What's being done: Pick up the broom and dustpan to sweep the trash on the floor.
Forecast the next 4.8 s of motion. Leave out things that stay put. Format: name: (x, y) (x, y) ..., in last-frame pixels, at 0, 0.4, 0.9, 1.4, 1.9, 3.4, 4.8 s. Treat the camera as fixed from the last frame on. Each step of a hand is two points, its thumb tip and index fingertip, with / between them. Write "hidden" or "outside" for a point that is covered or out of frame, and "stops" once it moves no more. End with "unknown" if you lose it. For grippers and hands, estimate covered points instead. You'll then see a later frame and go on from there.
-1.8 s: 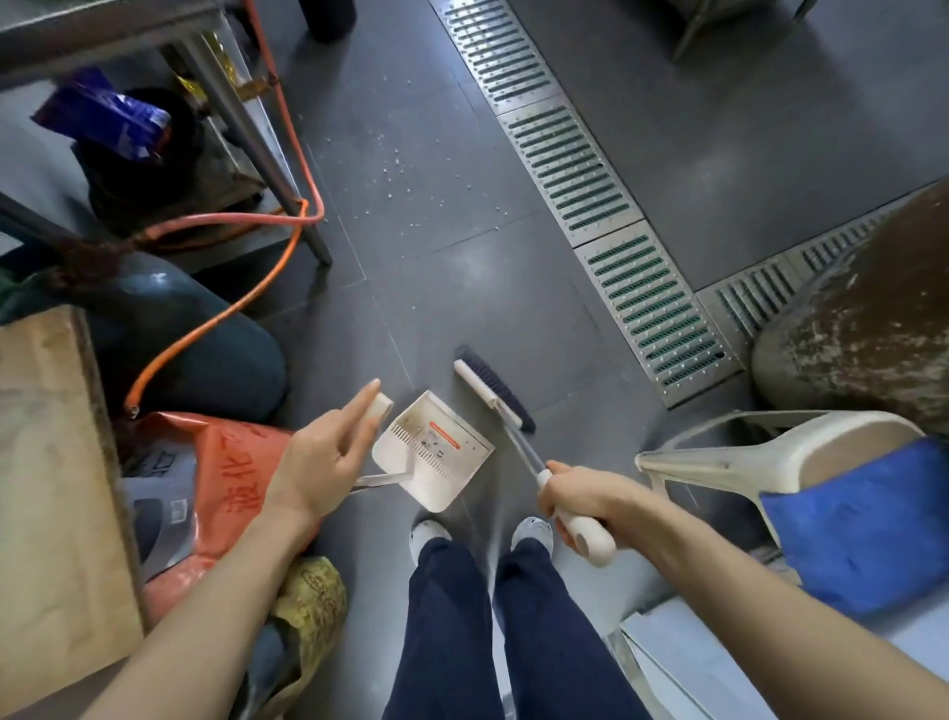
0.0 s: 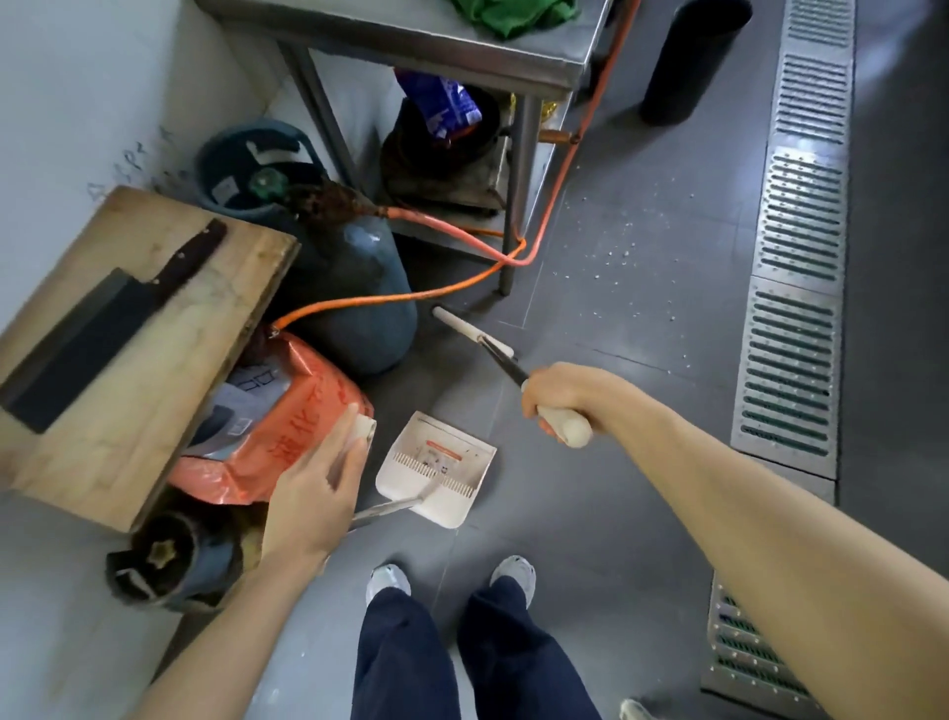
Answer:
white broom with metal shaft: (504, 362) (474, 370) (499, 312) (527, 437) (715, 385) (756, 310) (726, 270)
white long-handled dustpan: (433, 471) (421, 450) (424, 432) (455, 445) (583, 366) (676, 280) (633, 268)
left hand: (362, 442)/(357, 404) (333, 421)/(327, 388) (354, 405)/(345, 373) (397, 381)/(391, 347) (553, 297)/(550, 269) (636, 235)/(641, 211) (590, 218)/(586, 196)
right hand: (535, 411)/(530, 413) (499, 410)/(494, 412) (508, 359)/(507, 358) (602, 477)/(581, 464) (746, 467)/(721, 452) (763, 376)/(748, 369) (742, 323)/(731, 318)

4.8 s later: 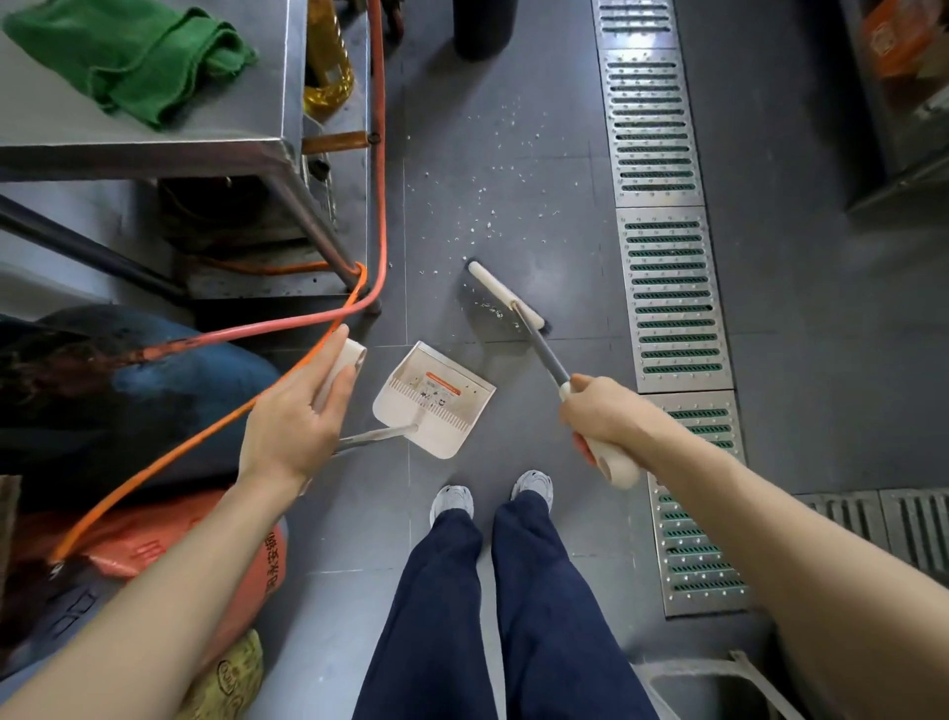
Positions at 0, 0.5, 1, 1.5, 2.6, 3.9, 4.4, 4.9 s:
white broom with metal shaft: (541, 347) (503, 407) (564, 415) (510, 456) (618, 464) (424, 436) (385, 507) (437, 495)
white long-handled dustpan: (429, 402) (414, 421) (413, 445) (405, 456) (469, 498) (281, 531) (284, 527) (292, 546)
left hand: (352, 366)/(343, 328) (361, 332)/(355, 299) (361, 364)/(361, 325) (369, 371)/(367, 336) (411, 429)/(409, 386) (204, 506)/(200, 463) (224, 457)/(223, 416) (221, 493)/(223, 449)
right hand: (572, 413)/(561, 404) (560, 469)/(544, 460) (620, 489)/(600, 464) (527, 527)/(519, 511) (631, 534)/(629, 534) (448, 498)/(453, 493) (438, 548)/(434, 527) (474, 552)/(465, 539)

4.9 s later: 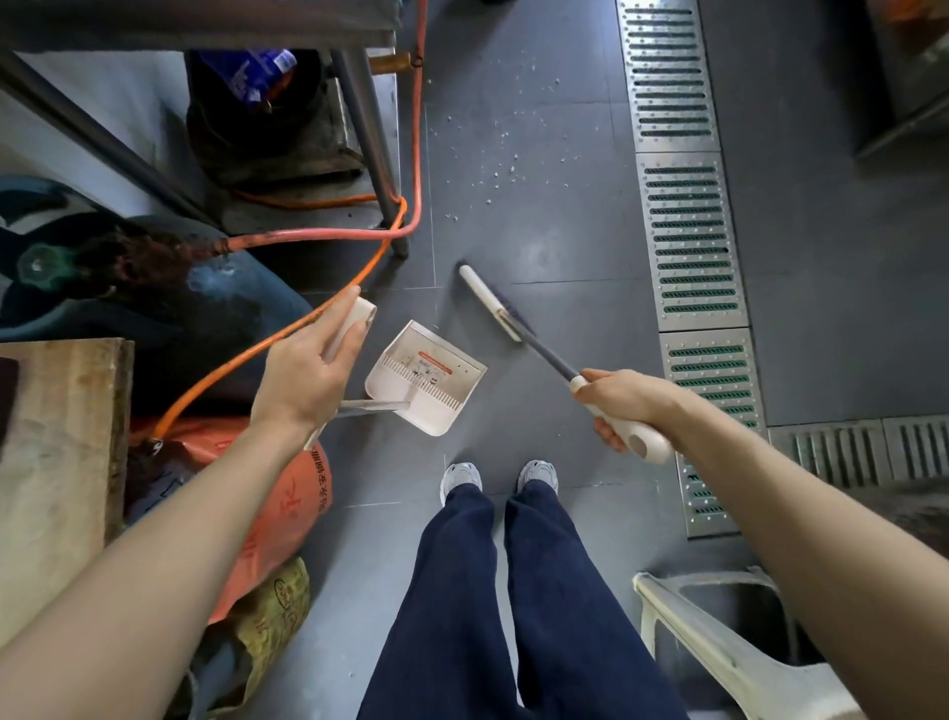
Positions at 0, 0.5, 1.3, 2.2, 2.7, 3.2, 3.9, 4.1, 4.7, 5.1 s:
white broom with metal shaft: (540, 347) (518, 373) (541, 266) (597, 69) (565, 45) (539, 160) (532, 188) (550, 151) (582, 130) outside
white long-handled dustpan: (421, 380) (431, 388) (453, 315) (534, 85) (527, 99) (449, 210) (440, 222) (451, 219) (484, 187) (562, 66)
left hand: (362, 322)/(354, 290) (374, 330)/(367, 295) (384, 233)/(374, 201) (474, 13)/(454, 1) (461, 79)/(440, 60) (377, 191)/(355, 169) (373, 157)/(351, 139) (383, 168)/(365, 150) (412, 128)/(393, 113) (501, 21)/outside
right hand: (581, 392)/(566, 389) (564, 407)/(551, 404) (586, 299)/(575, 309) (642, 77)/(626, 107) (600, 66)/(595, 67) (594, 172)/(588, 199) (599, 187)/(586, 209) (615, 151)/(603, 173) (644, 124)/(631, 147) (701, 11)/(711, 4)

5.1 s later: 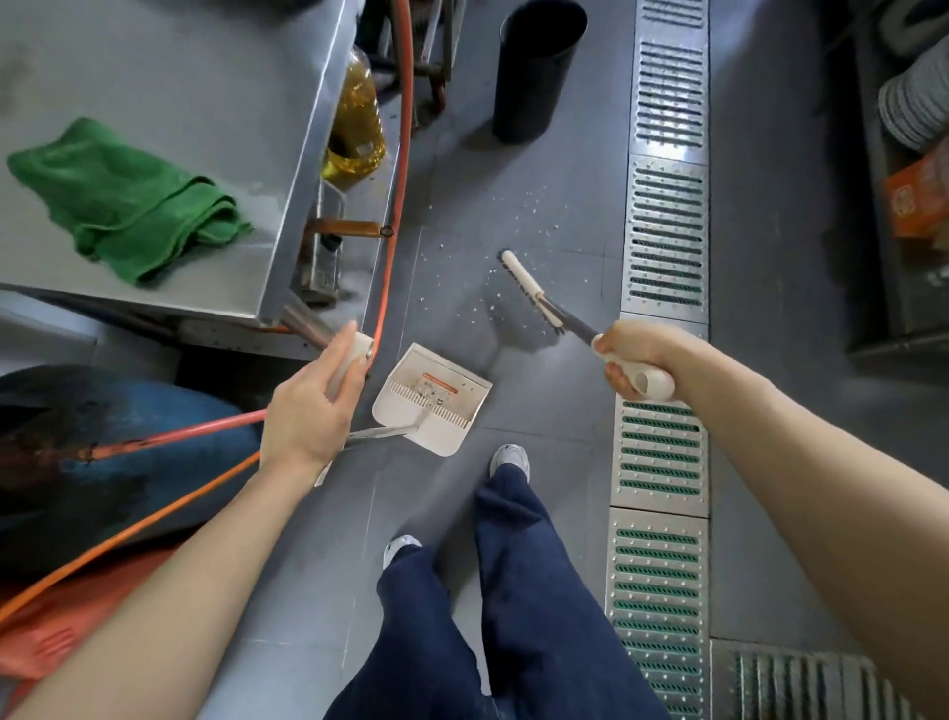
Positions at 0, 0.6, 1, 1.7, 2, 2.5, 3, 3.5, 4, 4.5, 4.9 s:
white broom with metal shaft: (566, 319) (638, 264) (628, 245) (588, 282) (583, 258) (526, 285) (560, 300) (591, 406) (580, 457) (522, 521) (601, 375)
white long-handled dustpan: (427, 401) (526, 308) (522, 313) (516, 293) (514, 299) (478, 337) (470, 362) (450, 466) (425, 535) (428, 542) (488, 425)
left hand: (359, 361)/(351, 323) (460, 268)/(451, 239) (450, 278)/(438, 250) (469, 228)/(455, 204) (461, 254)/(445, 227) (402, 315)/(383, 290) (401, 322)/(384, 295) (358, 434)/(353, 398) (341, 515)/(343, 474) (354, 494)/(352, 454) (406, 374)/(395, 338)
right hand: (600, 349)/(604, 355) (656, 296)/(661, 290) (660, 278)/(669, 272) (646, 293)/(632, 307) (637, 271)/(622, 281) (574, 311)/(569, 332) (623, 302)/(607, 306) (627, 451)/(623, 450) (620, 508)/(606, 499) (587, 563)/(572, 534) (642, 418)/(638, 412)

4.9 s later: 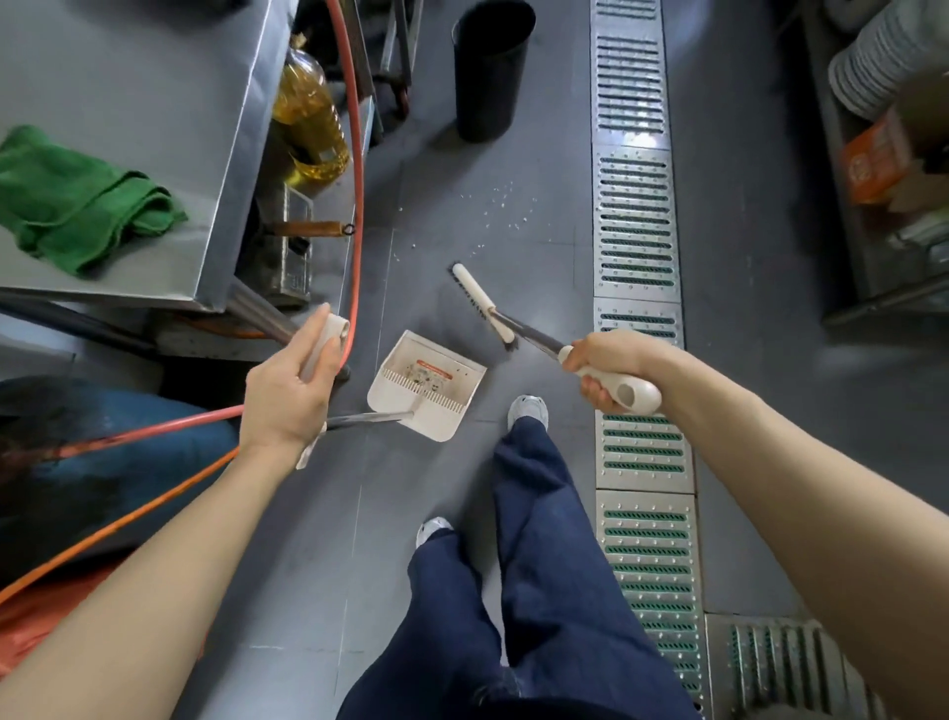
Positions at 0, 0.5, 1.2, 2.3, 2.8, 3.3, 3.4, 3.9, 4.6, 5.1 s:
white broom with metal shaft: (528, 333) (636, 129) (602, 76) (627, 50) (611, 59) (526, 72) (526, 99) (563, 166) (576, 341) (642, 384)
white long-handled dustpan: (423, 387) (509, 185) (508, 142) (512, 113) (562, 125) (555, 145) (554, 160) (565, 275) (607, 443) (638, 466)
left hand: (336, 340)/(325, 309) (444, 147)/(427, 128) (455, 109)/(440, 97) (463, 76)/(439, 80) (500, 96)/(477, 80) (487, 159)/(460, 150) (488, 177)/(461, 171) (500, 307)/(469, 295) (564, 510)/(527, 498) (584, 512)/(552, 498)
right hand: (569, 369)/(566, 365) (661, 165)/(668, 162) (632, 117)/(627, 113) (655, 83)/(653, 87) (641, 87)/(647, 77) (562, 93)/(576, 91) (567, 116)/(577, 116) (624, 159)/(605, 171) (636, 340)/(619, 346) (698, 351)/(664, 358)

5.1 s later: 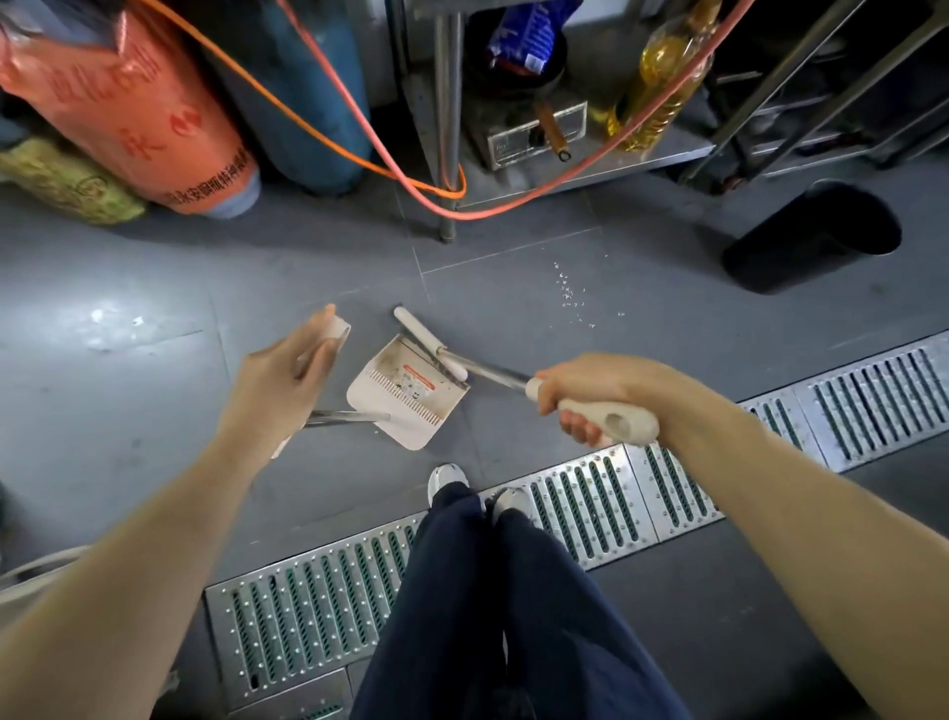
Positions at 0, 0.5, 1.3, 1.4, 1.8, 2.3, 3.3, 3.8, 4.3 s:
white broom with metal shaft: (489, 373) (478, 421) (344, 578) (320, 627) (352, 574) (598, 344) (690, 251) (722, 228) (651, 198)
white long-handled dustpan: (405, 393) (371, 528) (223, 665) (215, 672) (245, 619) (461, 383) (620, 224) (592, 182) (576, 163)
left hand: (334, 334)/(341, 310) (230, 530)/(222, 485) (105, 659)/(103, 601) (99, 653)/(98, 595) (130, 603)/(138, 544) (390, 329)/(390, 294) (582, 155)/(593, 139) (562, 127)/(583, 104) (585, 110)/(594, 99)
right hand: (543, 407)/(530, 397) (513, 461)/(504, 450) (383, 644)/(382, 605) (365, 685)/(364, 660) (409, 631)/(405, 587) (620, 392)/(607, 385) (721, 305)/(698, 302) (721, 271)/(710, 274) (644, 246)/(648, 237)

